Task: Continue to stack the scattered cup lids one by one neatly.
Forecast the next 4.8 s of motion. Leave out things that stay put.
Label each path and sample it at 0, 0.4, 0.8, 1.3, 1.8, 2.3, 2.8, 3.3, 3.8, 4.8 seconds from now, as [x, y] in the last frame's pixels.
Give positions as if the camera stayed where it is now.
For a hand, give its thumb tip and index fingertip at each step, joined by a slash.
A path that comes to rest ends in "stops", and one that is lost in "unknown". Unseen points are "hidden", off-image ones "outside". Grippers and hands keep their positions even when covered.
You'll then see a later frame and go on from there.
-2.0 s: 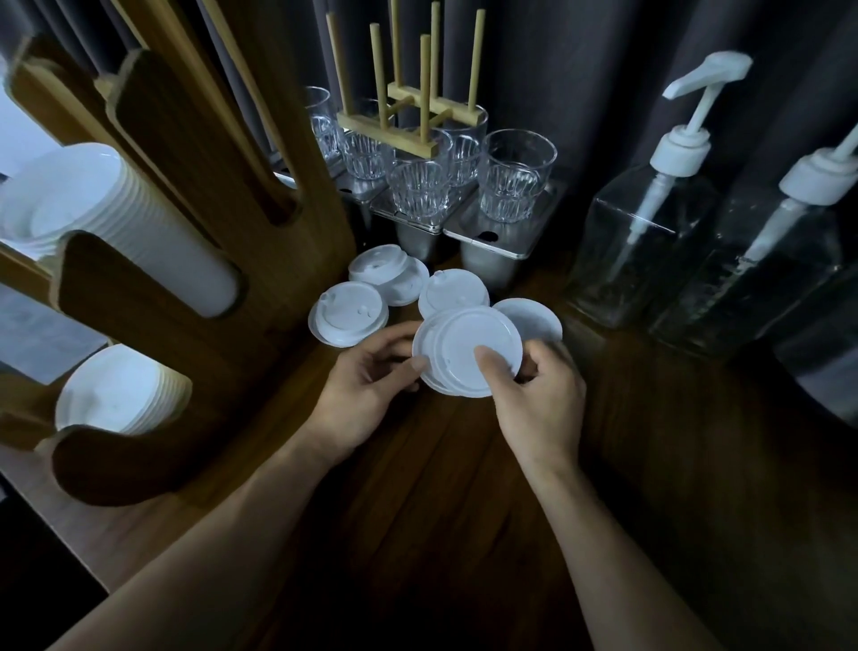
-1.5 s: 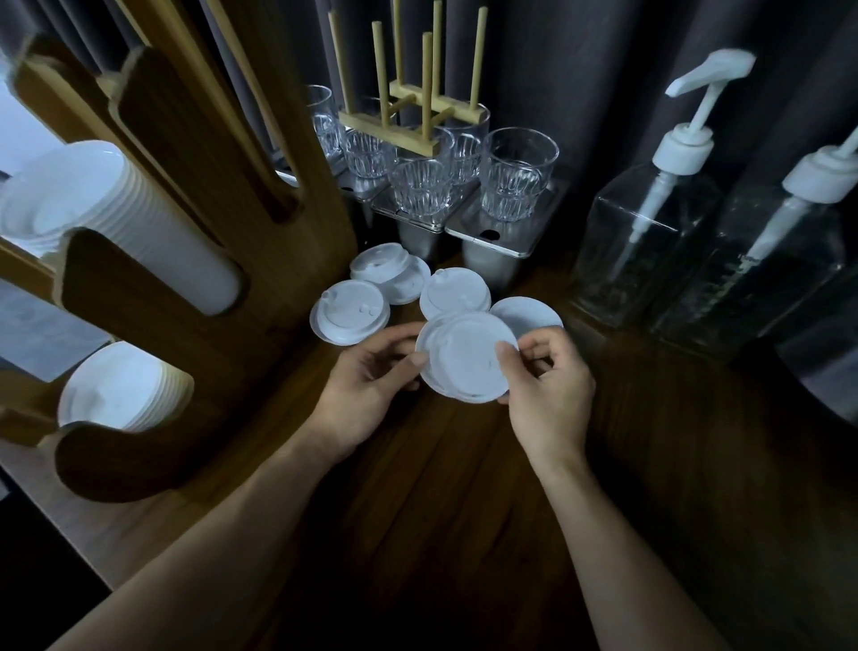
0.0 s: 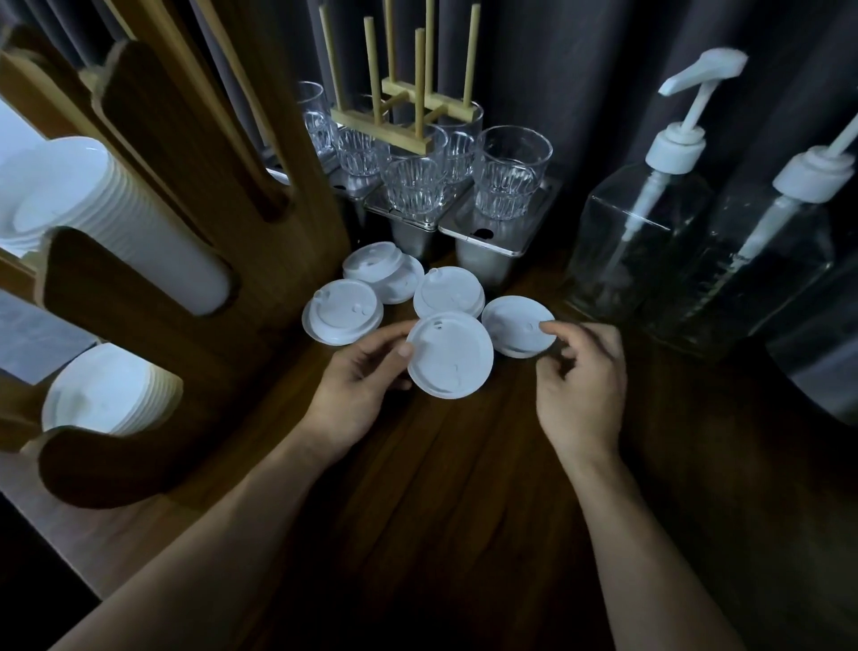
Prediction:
stack of white cup lids: [449, 356] [446, 355] [441, 341] [444, 366] [454, 367] [460, 364] [459, 373] [456, 375] [491, 349] [517, 341]
white plastic cup lid: [517, 326] [521, 332] [516, 311] [461, 348] [460, 357] [463, 360] hidden hidden hidden hidden
left hand: [408, 344]/[420, 323] [405, 340]/[418, 322] [405, 341]/[411, 317] [413, 353]/[428, 329] [417, 359]/[430, 329] [425, 359]/[435, 340] [413, 353]/[431, 341] [417, 352]/[431, 336] [424, 337]/[433, 325] [462, 337]/[435, 280]
right hand: [549, 363]/[544, 325] [530, 375]/[528, 359] [514, 356]/[519, 347] [436, 395]/[458, 388] [422, 401]/[480, 308] [407, 396]/[477, 335] [473, 350]/[487, 334] [474, 355]/[479, 338] [528, 337]/[532, 325] [554, 329]/[556, 324]

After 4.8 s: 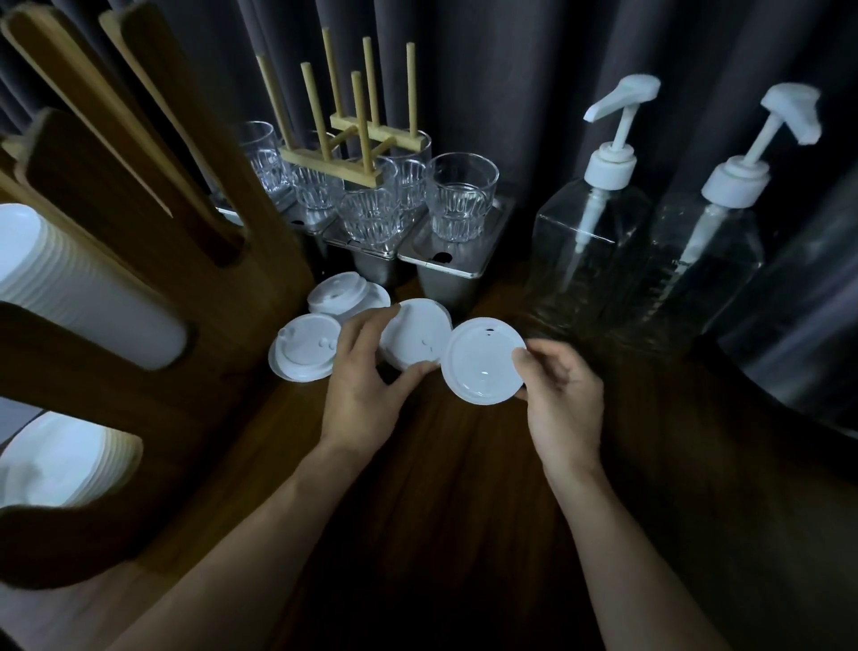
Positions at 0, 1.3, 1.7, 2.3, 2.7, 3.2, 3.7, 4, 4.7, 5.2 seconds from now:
stack of white cup lids: [484, 361] [434, 358] [452, 369] [448, 374] [480, 364] [495, 359] [486, 360] [480, 368] [499, 355] [464, 355]
white plastic cup lid: [416, 332] [412, 362] [426, 373] hidden hidden hidden hidden hidden hidden hidden
white plastic cup lid: hidden [396, 324] [396, 324] [396, 324] [396, 324] [396, 324] [415, 346] [407, 336] [457, 354] [438, 354]
left hand: [430, 362]/[398, 308] [402, 368]/[427, 364] [412, 377]/[435, 375] [416, 375]/[427, 368] [413, 369]/[427, 361] [413, 392]/[411, 340] [410, 393]/[412, 368] [388, 364]/[393, 362] [448, 362]/[454, 361] [422, 357]/[445, 356]
right hand: [517, 346]/[520, 341] [433, 405]/[443, 368] [434, 395]/[457, 334] [421, 423]/[444, 336] [481, 361]/[496, 339] [504, 348]/[508, 327] [496, 352]/[511, 333] [492, 355]/[503, 333] [467, 369]/[516, 347] [439, 391]/[487, 313]

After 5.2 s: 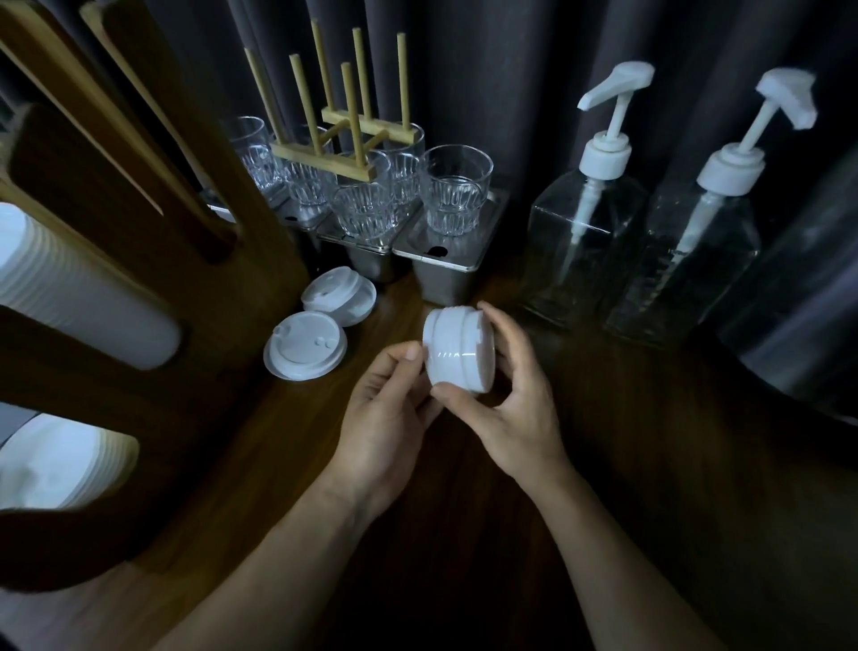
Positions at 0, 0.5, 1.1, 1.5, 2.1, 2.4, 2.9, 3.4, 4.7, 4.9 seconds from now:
stack of white cup lids: [461, 349] [462, 353] [442, 360] [399, 389] [291, 437] [263, 440] [254, 438] [252, 434] [253, 441] [254, 442]
white plastic cup lid: [306, 340] [306, 340] [306, 340] [306, 340] [306, 340] [306, 340] [311, 342] [315, 344] [269, 452] [266, 438]
left hand: [419, 351]/[442, 350] [435, 363]/[443, 366] [408, 369]/[416, 351] [364, 375]/[380, 357] [234, 435]/[265, 403] [211, 447]/[238, 408] [206, 439]/[244, 402] [209, 436]/[248, 398] [218, 442]/[244, 397] [203, 440]/[243, 400]
right hand: [436, 386]/[484, 307] [441, 386]/[482, 311] [469, 368]/[477, 334] [443, 378]/[437, 353] [342, 392]/[324, 381] [334, 391]/[325, 352] [335, 384]/[326, 353] [328, 385]/[324, 344] [284, 419]/[299, 411] [289, 413]/[296, 407]

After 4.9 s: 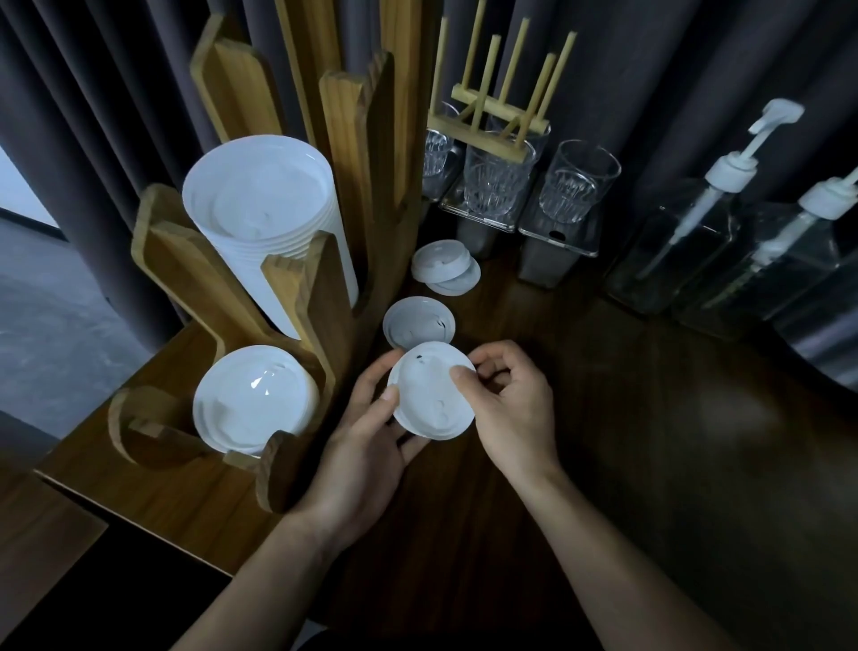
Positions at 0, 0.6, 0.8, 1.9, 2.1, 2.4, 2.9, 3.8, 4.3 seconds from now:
stack of white cup lids: [432, 391] [428, 385] [425, 382] [431, 384] [430, 384] [432, 391] [434, 391] [425, 356] [429, 359]
white plastic cup lid: [418, 323] [418, 323] [418, 323] [498, 321] [483, 343] [433, 387] [434, 390] hidden hidden
left hand: [404, 384]/[414, 353] [392, 378]/[404, 350] [386, 375]/[400, 346] [391, 376]/[406, 348] [393, 376]/[408, 348] [393, 378]/[405, 346] [393, 375]/[418, 354] [386, 358]/[394, 326] [392, 359]/[398, 328]
right hand: [455, 368]/[467, 362] [449, 379]/[452, 353] [457, 337]/[456, 334] [533, 310]/[535, 306] [515, 321]/[514, 310] [466, 352]/[464, 348] [443, 357]/[441, 342] [458, 290]/[464, 259] [468, 297]/[452, 243]

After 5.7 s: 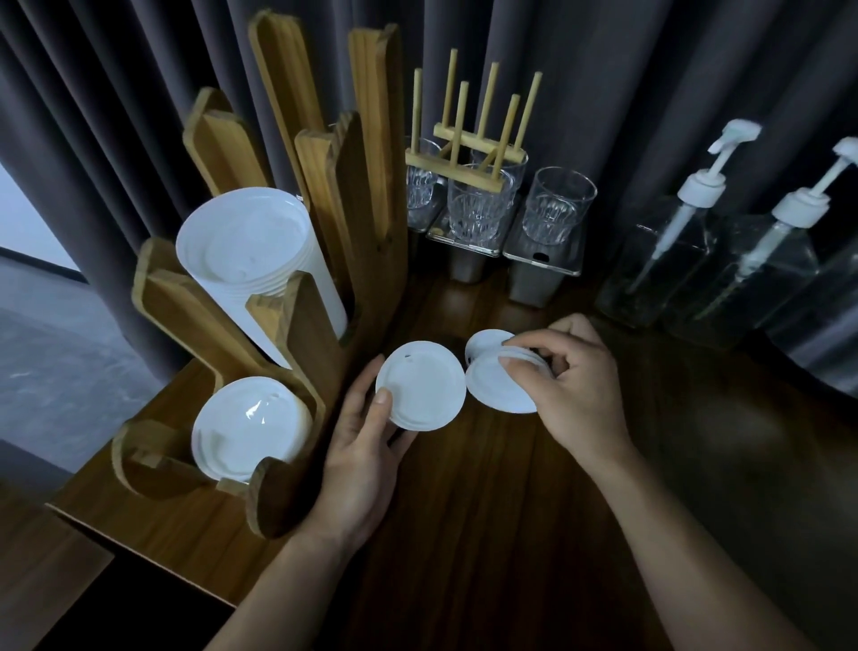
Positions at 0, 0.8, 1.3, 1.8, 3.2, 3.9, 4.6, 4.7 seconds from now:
white plastic cup lid: [509, 378] [431, 384] [429, 396] hidden hidden hidden hidden hidden
white plastic cup lid: [489, 345] [489, 345] [489, 345] [495, 358] [499, 369] [442, 416] [432, 388] [432, 391]
left hand: [386, 389]/[386, 356] [390, 389]/[403, 358] [397, 393]/[411, 363] [394, 390]/[405, 357] [401, 392]/[407, 362] [401, 393]/[417, 365] stops
right hand: [507, 359]/[507, 347] [442, 355]/[440, 340] [443, 365]/[438, 341] [509, 374]/[510, 358] [470, 412]/[508, 355] [421, 446]/[444, 369] [428, 433]/[437, 382] [425, 438]/[436, 383]

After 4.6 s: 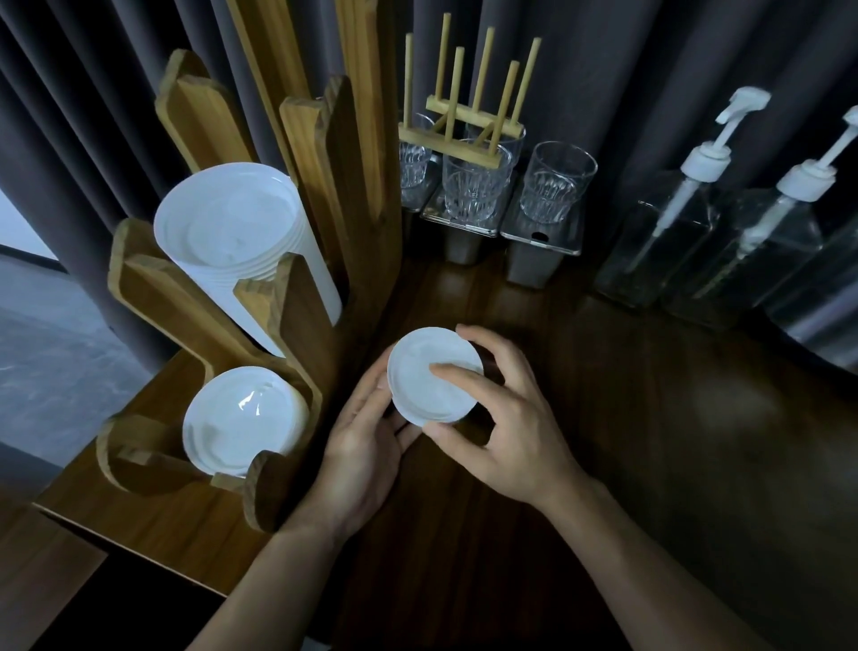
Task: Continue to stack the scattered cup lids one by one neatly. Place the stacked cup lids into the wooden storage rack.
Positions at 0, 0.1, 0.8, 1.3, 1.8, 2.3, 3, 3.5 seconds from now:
stack of white cup lids: [434, 377] [434, 379] [453, 396] [480, 429] [491, 467] [294, 457] [201, 399] [223, 407]
white plastic cup lid: [434, 375] [434, 378] [453, 395] hidden hidden hidden hidden hidden
left hand: [394, 374]/[414, 346] [394, 375]/[415, 346] [406, 379]/[426, 360] [435, 403]/[431, 375] [441, 447]/[458, 404] [202, 401]/[245, 398] [138, 345]/[164, 400] [182, 353]/[194, 398]
right hand: [430, 420]/[437, 368] [426, 426]/[436, 369] [427, 444]/[465, 390] [498, 439]/[519, 395] [532, 451]/[522, 425] [371, 458]/[369, 419] [254, 396]/[256, 390] [274, 401]/[276, 399]

